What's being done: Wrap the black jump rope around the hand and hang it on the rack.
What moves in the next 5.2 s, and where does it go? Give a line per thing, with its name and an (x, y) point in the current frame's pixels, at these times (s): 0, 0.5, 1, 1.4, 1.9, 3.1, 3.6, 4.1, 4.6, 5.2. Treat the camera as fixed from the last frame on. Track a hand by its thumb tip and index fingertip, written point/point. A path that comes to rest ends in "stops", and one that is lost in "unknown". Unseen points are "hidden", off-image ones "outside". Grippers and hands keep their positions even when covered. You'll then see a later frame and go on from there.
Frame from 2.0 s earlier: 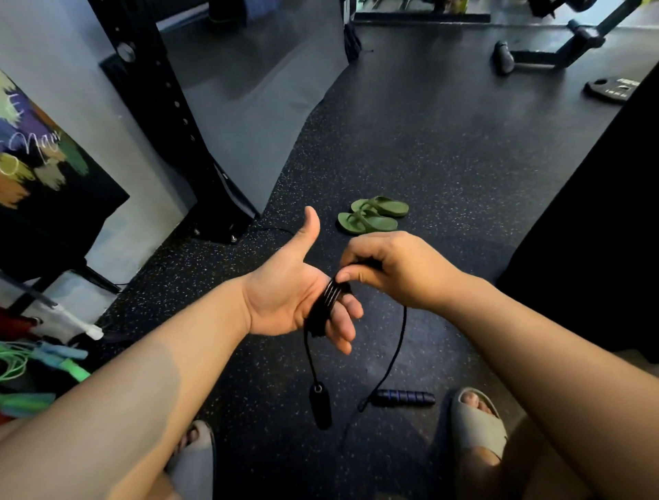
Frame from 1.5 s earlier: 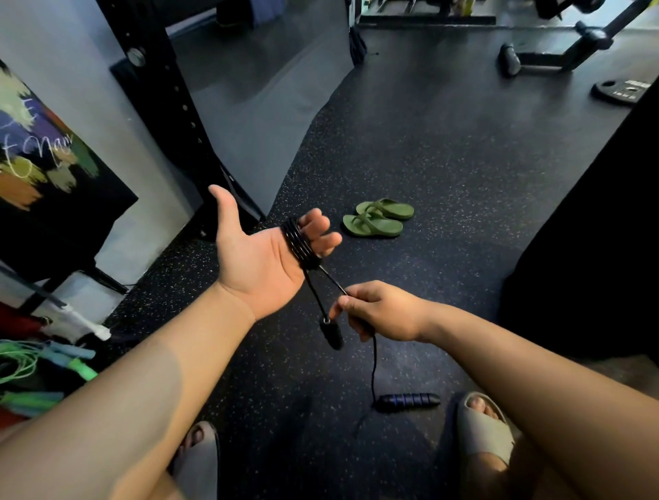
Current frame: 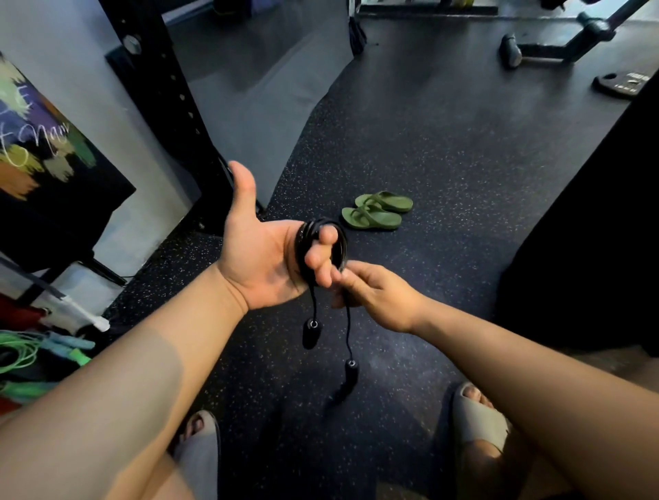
black jump rope: (317, 250) (275, 225) (317, 298) (334, 293) (281, 231) (290, 240) (317, 286) (323, 316) (325, 288) (332, 279)
left hand: (231, 165)/(330, 239) (210, 166)/(300, 198) (321, 213)/(346, 320) (277, 193)/(325, 289) (194, 169)/(288, 203) (239, 170)/(310, 217) (329, 213)/(354, 299) (316, 222)/(328, 334) (310, 210)/(325, 299) (319, 206)/(328, 284)
right hand: (334, 277)/(336, 297) (324, 296)/(326, 307) (332, 286)/(345, 276) (339, 256)/(340, 300) (325, 290)/(325, 304) (331, 303)/(334, 309) (327, 299)/(340, 277) (336, 323)/(327, 301) (332, 281)/(333, 280) (330, 264)/(330, 269)

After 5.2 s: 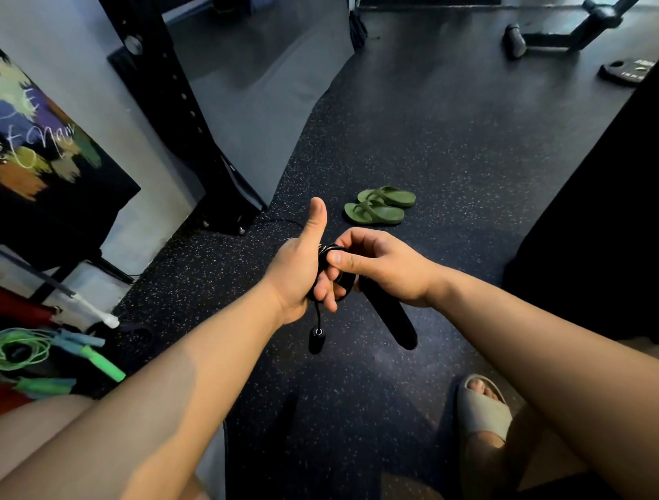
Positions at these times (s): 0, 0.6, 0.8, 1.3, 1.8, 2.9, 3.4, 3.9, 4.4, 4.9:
black jump rope: (333, 271) (334, 270) (332, 267) (327, 264) (321, 303) (100, 283) outside (13, 383) (20, 353) (15, 351)
left hand: (319, 199)/(329, 276) (329, 203)/(335, 265) (317, 197)/(327, 265) (312, 188)/(325, 254) (335, 270)/(318, 283) (82, 271)/(103, 267) outside outside outside outside
right hand: (331, 257)/(331, 262) (325, 248)/(332, 260) (326, 248)/(331, 258) (329, 251)/(336, 258) (352, 286)/(346, 268) (121, 270)/(119, 264) (6, 357)/(1, 345) (22, 366)/(21, 359) (28, 339)/(26, 333) (16, 342)/(17, 335)

